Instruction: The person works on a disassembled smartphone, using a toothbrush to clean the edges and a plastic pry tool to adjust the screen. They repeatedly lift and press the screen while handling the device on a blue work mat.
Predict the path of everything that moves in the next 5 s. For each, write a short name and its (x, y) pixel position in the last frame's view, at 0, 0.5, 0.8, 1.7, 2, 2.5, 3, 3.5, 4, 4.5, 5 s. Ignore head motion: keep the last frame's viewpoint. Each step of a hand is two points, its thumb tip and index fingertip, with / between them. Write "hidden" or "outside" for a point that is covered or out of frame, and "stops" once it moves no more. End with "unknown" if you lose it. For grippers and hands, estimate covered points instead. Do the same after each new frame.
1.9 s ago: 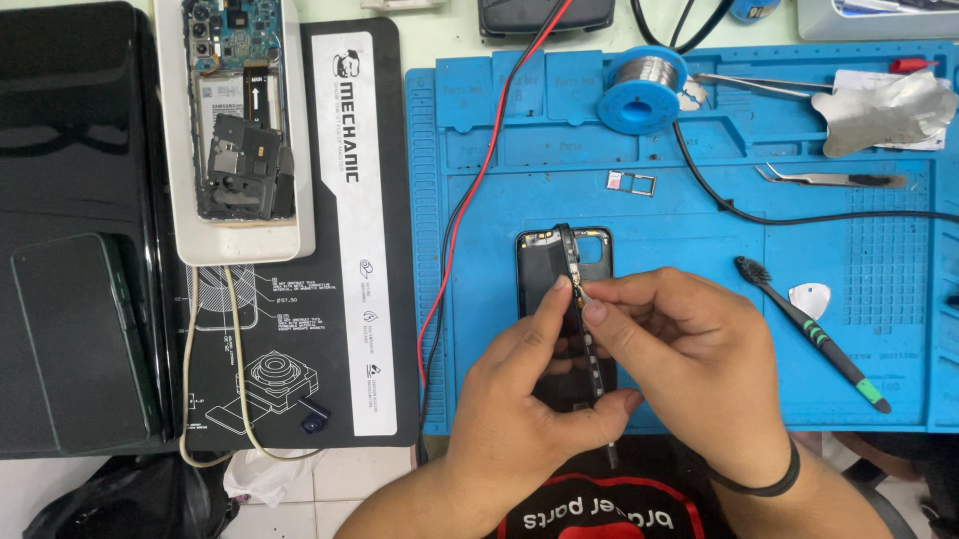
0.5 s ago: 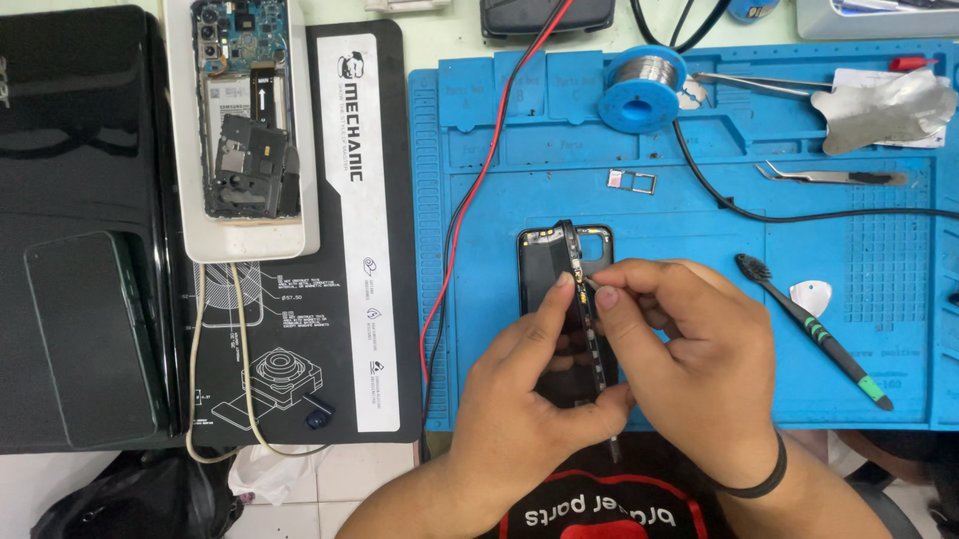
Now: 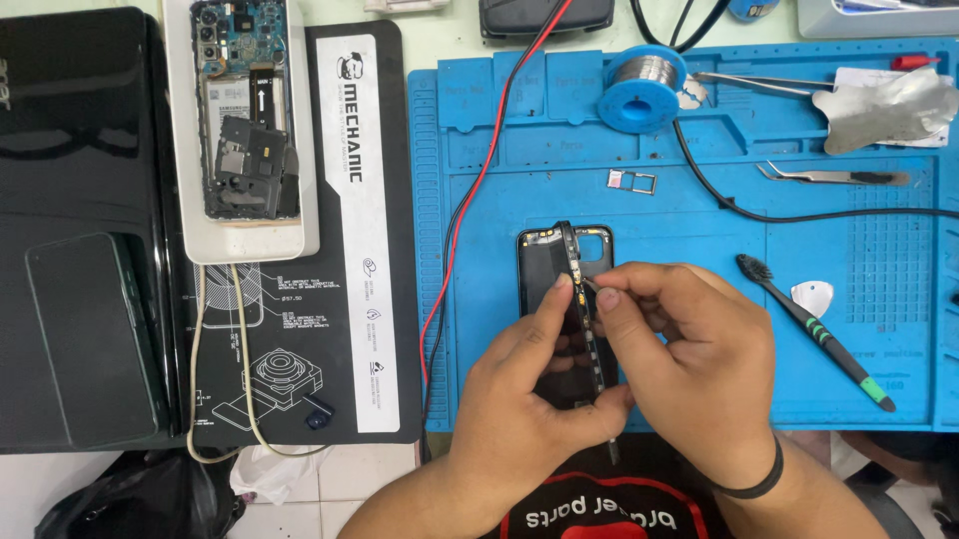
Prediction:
small dark strip: (590, 284) (590, 285) (590, 285) hidden hidden hidden hidden hidden hidden hidden (693, 325)
right hand: (607, 292)/(608, 274) (606, 292)/(607, 274) (603, 293)/(604, 276) (601, 291)/(602, 272) (601, 292)/(600, 273) (602, 294)/(603, 276) (601, 293)/(602, 275) (599, 293)/(600, 275) (596, 292)/(598, 274) (596, 296)/(595, 278) (711, 331)/(723, 311)

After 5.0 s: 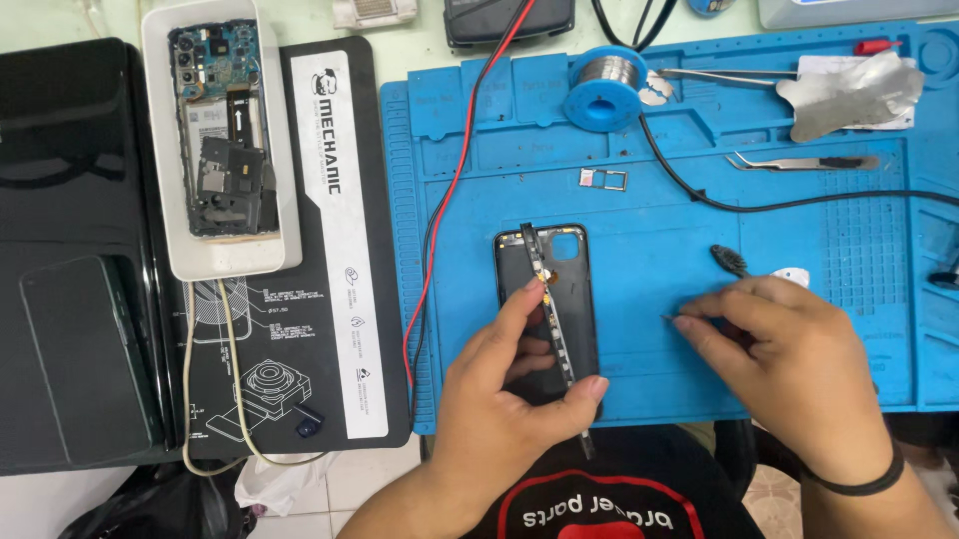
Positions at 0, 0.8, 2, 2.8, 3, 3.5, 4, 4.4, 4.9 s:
black and green toothbrush: (734, 265) (663, 291) (642, 277) (655, 292) (647, 281) (648, 283) (660, 289) (652, 297) (652, 284)
right hand: (689, 322)/(700, 302) (659, 310)/(624, 280) (625, 297)/(590, 269) (626, 306)/(594, 275) (627, 300)/(593, 268) (629, 299)/(598, 271) (631, 302)/(599, 274) (627, 309)/(594, 278) (618, 296)/(590, 266)

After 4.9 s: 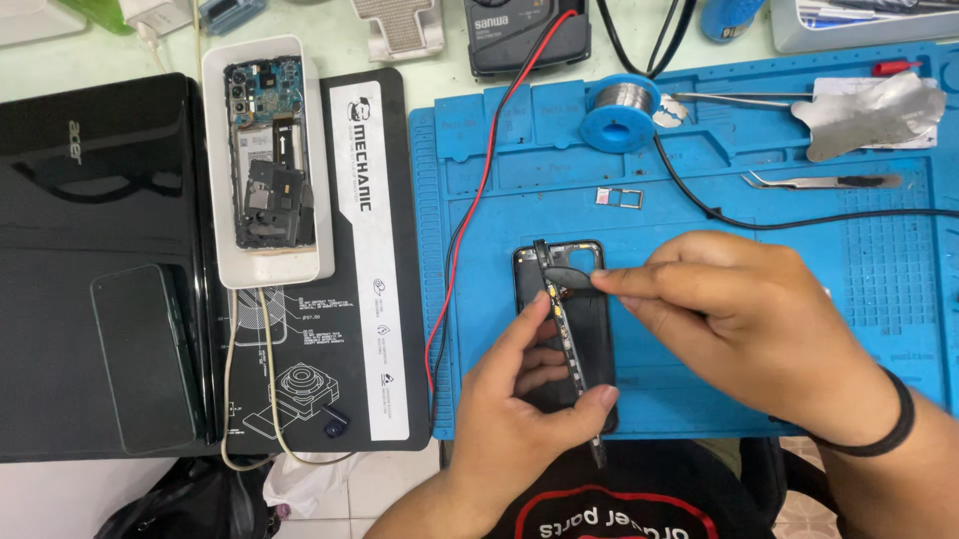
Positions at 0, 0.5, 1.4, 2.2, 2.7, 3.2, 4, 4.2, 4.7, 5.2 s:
black smartphone without back cover: (569, 350) (572, 350) (582, 348) (583, 346) (585, 341) (600, 331) (573, 325) (576, 325) (587, 325) (590, 326)
black and green toothbrush: (659, 298) (770, 296) (835, 321) stops
left hand: (607, 398)/(548, 297) (614, 397)/(542, 291) (630, 399)/(565, 289) (633, 399)/(568, 286) (640, 427)/(572, 294) (629, 414)/(539, 294) (654, 423)/(517, 295) (657, 420)/(518, 296) (666, 418)/(522, 295) (668, 419)/(523, 296)
right hand: (629, 309)/(601, 280) (749, 301)/(735, 258) (570, 290)/(570, 247) (584, 300)/(580, 249) (593, 342)/(592, 285) (619, 339)/(624, 305) (634, 317)/(613, 310) (637, 316)/(615, 311) (645, 315)/(627, 312) (650, 315)/(631, 311)

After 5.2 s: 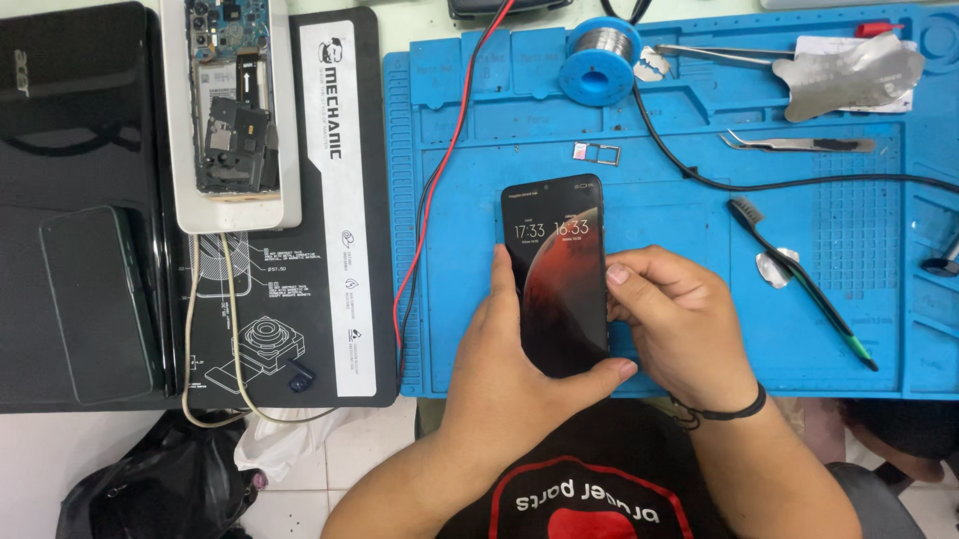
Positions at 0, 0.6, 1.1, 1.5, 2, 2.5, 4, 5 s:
black smartphone without back cover: (559, 281) (550, 280) (508, 279) (494, 277) (491, 274) stops
left hand: (628, 368)/(493, 250) (612, 367)/(494, 251) (550, 347)/(502, 254) (473, 258)/(497, 276) (511, 320)/(486, 252) (514, 330)/(482, 252) (507, 337)/(471, 242) (510, 334)/(450, 234)
right hand: (619, 273)/(601, 270) (603, 277)/(585, 272) (565, 275)/(543, 273) (560, 274)/(536, 272) (557, 273)/(533, 269) stops

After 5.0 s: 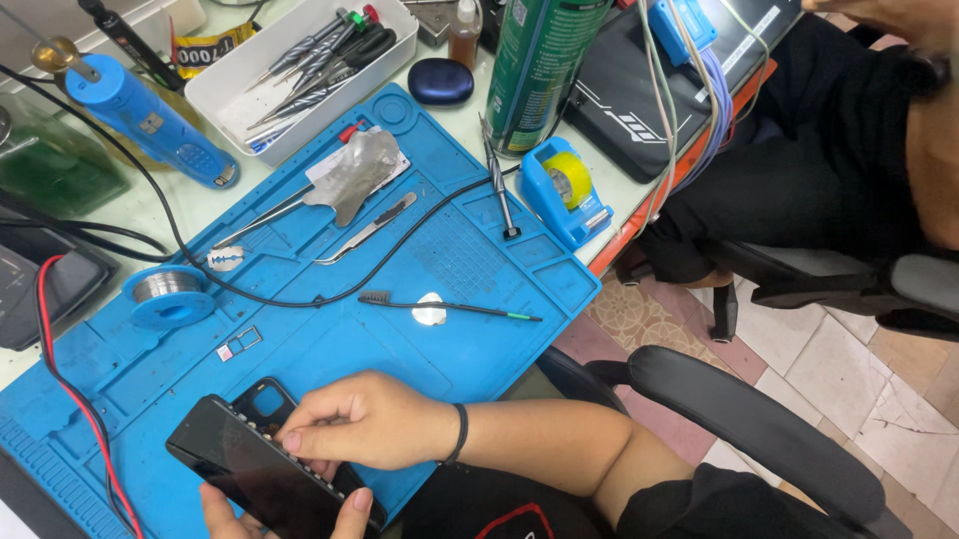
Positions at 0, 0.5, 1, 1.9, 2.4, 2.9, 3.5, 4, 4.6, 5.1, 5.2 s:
black smartphone without back cover: (267, 473) (269, 473) (271, 475) (273, 476) (275, 475) (274, 476) (272, 475) (281, 467) (294, 458) stops
left hand: (353, 489)/(224, 464) (352, 492)/(262, 446) (352, 489)/(267, 445) (342, 481)/(283, 445) (350, 486)/(292, 443) (298, 466)/(305, 445) (313, 476)/(293, 452) (367, 480)/(245, 457) (381, 488)/(221, 478) stops
right hand: (296, 440)/(288, 453) (297, 438)/(285, 449) (299, 439)/(287, 449) (301, 437)/(290, 447) (302, 437)/(294, 448) (302, 438)/(291, 448) (302, 438)/(292, 450) (318, 431)/(308, 435) (341, 409)/(335, 416) stops

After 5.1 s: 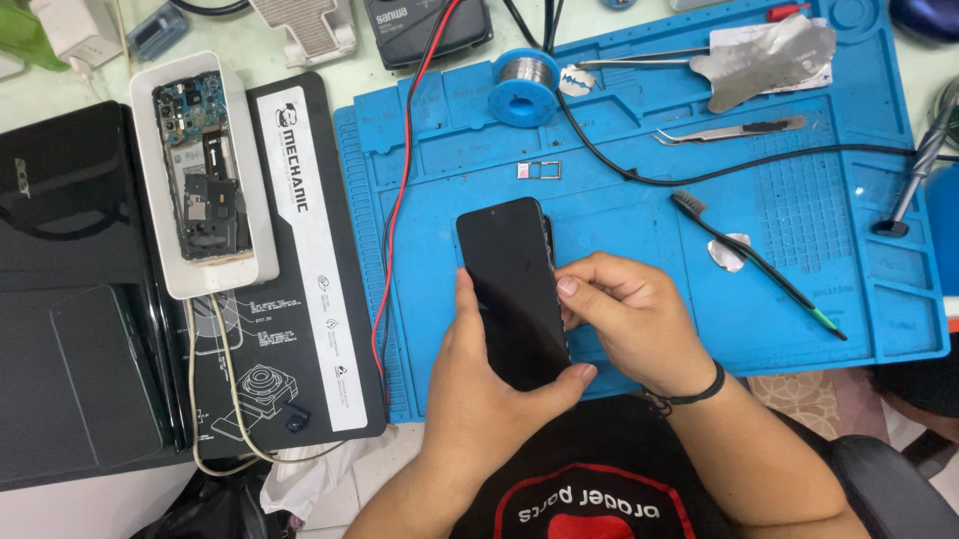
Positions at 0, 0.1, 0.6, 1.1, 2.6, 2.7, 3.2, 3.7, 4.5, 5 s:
right hand: (565, 285)/(549, 287) (566, 285)/(549, 287) (571, 269)/(559, 285) (574, 268)/(562, 284) (577, 283)/(560, 282) (576, 284)/(559, 283) (580, 286)/(565, 283) (584, 278)/(570, 283) (584, 264)/(572, 281) (587, 266)/(573, 278)

